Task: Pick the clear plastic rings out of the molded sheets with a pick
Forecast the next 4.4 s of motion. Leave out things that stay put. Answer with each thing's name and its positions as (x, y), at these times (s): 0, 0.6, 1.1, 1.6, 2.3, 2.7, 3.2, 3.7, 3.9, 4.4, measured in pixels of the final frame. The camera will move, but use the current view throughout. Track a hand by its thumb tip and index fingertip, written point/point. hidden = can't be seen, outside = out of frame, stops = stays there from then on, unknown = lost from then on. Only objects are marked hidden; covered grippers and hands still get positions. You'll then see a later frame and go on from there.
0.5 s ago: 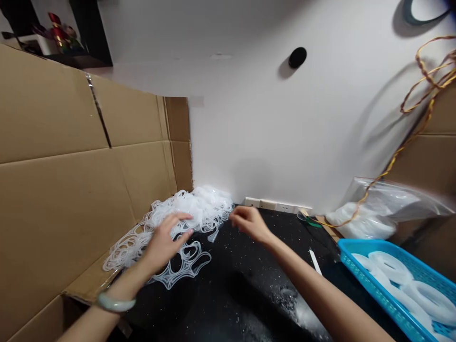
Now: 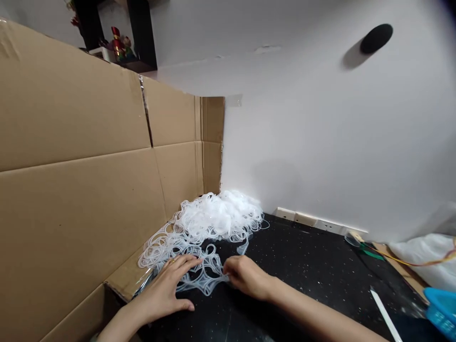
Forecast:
clear molded ring sheet: (203, 271) (258, 257) (293, 266) (288, 268) (171, 233) (162, 260) (153, 246) (178, 259) stops
clear molded ring sheet: hidden hidden hidden hidden hidden (207, 207) (236, 185) (290, 226) (290, 244) (321, 273)
left hand: (193, 300)/(202, 260) (235, 230)/(230, 232) (255, 227)/(248, 230) (245, 218)/(236, 226) (164, 156)/(166, 170) (175, 240)/(174, 226) (169, 250)/(172, 240) (207, 229)/(202, 223) (279, 227)/(278, 232) (319, 223)/(319, 220)
right hand: (231, 278)/(224, 274) (313, 217)/(314, 228) (334, 220)/(346, 233) (331, 216)/(341, 232) (211, 231)/(223, 236) (199, 220)/(199, 214) (238, 143)/(239, 150) (286, 161)/(283, 172) (304, 178)/(293, 186) (346, 234)/(324, 225)

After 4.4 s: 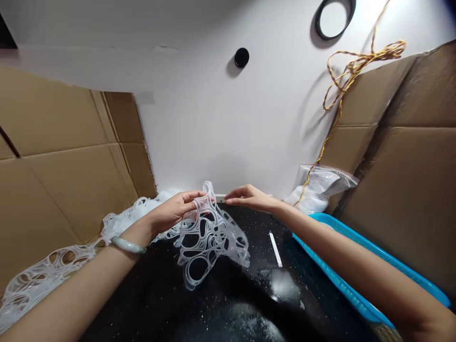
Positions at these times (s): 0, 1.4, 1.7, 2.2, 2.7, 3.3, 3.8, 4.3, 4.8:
clear molded ring sheet: (210, 237) (211, 235) (195, 213) (207, 203) (226, 269) (221, 250) stops
left hand: (207, 201)/(213, 199) (201, 169)/(198, 173) (172, 149)/(167, 151) (135, 141)/(124, 141) (188, 187)/(182, 195) (194, 207)/(191, 211) (195, 202)/(195, 202) unknown
right hand: (228, 204)/(222, 202) (217, 222)/(216, 215) (238, 205)/(242, 210) (284, 173)/(280, 172) (258, 183)/(263, 184) (245, 208)/(248, 210) (250, 207)/(250, 209) (266, 225)/(260, 227) (270, 244)/(271, 246)

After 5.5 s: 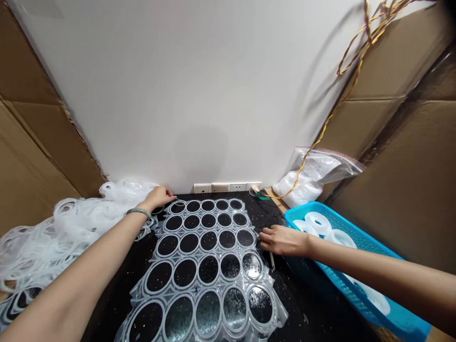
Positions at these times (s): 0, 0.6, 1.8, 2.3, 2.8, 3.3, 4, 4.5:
clear molded ring sheet: (207, 256) (207, 256) (207, 256) (207, 256) (207, 261) (213, 199) (215, 248) (216, 253)
white pick tool: (271, 255) (248, 240) (268, 282) (283, 313) (261, 324) (391, 125) (240, 183) (242, 186)
left hand: (173, 198)/(170, 199) (165, 203)/(163, 200) (167, 337)/(175, 283) outside/(196, 331) outside (81, 188)/(87, 174) (183, 198)/(178, 202) (190, 215)/(190, 202)
right hand: (265, 246)/(268, 246) (250, 253)/(253, 251) (265, 285)/(268, 282) (290, 319)/(290, 333) (281, 324)/(276, 324) (341, 161)/(338, 156) (240, 191)/(241, 191) (240, 191)/(241, 190)

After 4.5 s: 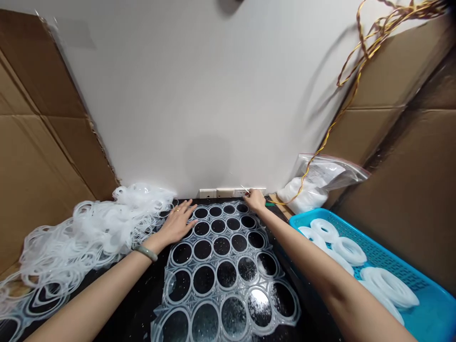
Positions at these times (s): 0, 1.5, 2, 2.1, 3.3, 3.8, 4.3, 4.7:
white pick tool: (247, 191) (230, 255) (245, 260) (241, 267) (200, 326) outside outside (210, 228)
thin clear plastic rings: hidden hidden hidden hidden hidden hidden outside (188, 237)
left hand: (196, 219)/(196, 206) outside/(186, 307) outside outside/(189, 341) outside outside outside outside
right hand: (245, 197)/(245, 195) (224, 256)/(221, 261) (238, 265)/(236, 244) (234, 271)/(230, 253) outside outside outside (193, 234)/(191, 237)

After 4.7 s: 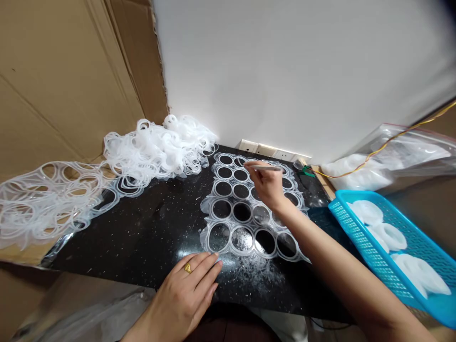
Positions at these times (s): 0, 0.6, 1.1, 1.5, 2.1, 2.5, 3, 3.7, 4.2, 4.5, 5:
white pick tool: (264, 168) (239, 200) (234, 232) (230, 212) (239, 195) (239, 194) (237, 181) (239, 181) (233, 193) (238, 172) (260, 141)
thin clear plastic rings: (239, 171) hidden hidden hidden hidden (209, 212) hidden hidden hidden (225, 176) (244, 154)
left hand: (212, 281)/(227, 266) (219, 250)/(228, 232) (222, 249)/(225, 229) (219, 249)/(226, 229) (214, 247)/(222, 229) (211, 213)/(221, 194) (219, 205)/(222, 204) (217, 208)/(223, 205) (217, 204)/(223, 206) stops
right hand: (247, 170)/(241, 172) (221, 210)/(220, 214) (223, 225)/(215, 222) (221, 213)/(216, 217) (222, 203)/(221, 205) (223, 209)/(218, 209) (224, 190)/(223, 191) (224, 188)/(223, 191) (225, 192)/(220, 195) (232, 174)/(226, 174) (247, 145)/(244, 147)

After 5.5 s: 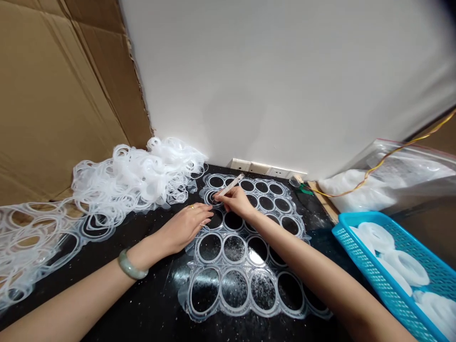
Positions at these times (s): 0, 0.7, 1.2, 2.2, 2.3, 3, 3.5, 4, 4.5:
white pick tool: (230, 186) (228, 191) (230, 191) (222, 198) (226, 185) (240, 183) (231, 176) (228, 174) (227, 175)
thin clear plastic rings: hidden hidden hidden hidden (215, 188) (195, 217) (199, 212) (205, 208) (205, 206)
left hand: (208, 221)/(216, 215) (208, 220)/(216, 215) (208, 220)/(215, 215) (208, 218)/(216, 215) (208, 218)/(216, 215) (207, 212)/(209, 191) (203, 203)/(210, 202) (210, 198)/(217, 197) (211, 197)/(217, 195)
right hand: (214, 197)/(215, 200) (214, 198)/(213, 201) (215, 199)/(213, 201) (218, 196)/(213, 196) (222, 182)/(218, 183) (220, 196)/(219, 199) (219, 184)/(219, 186) (216, 182)/(214, 184) (215, 183)/(213, 184)

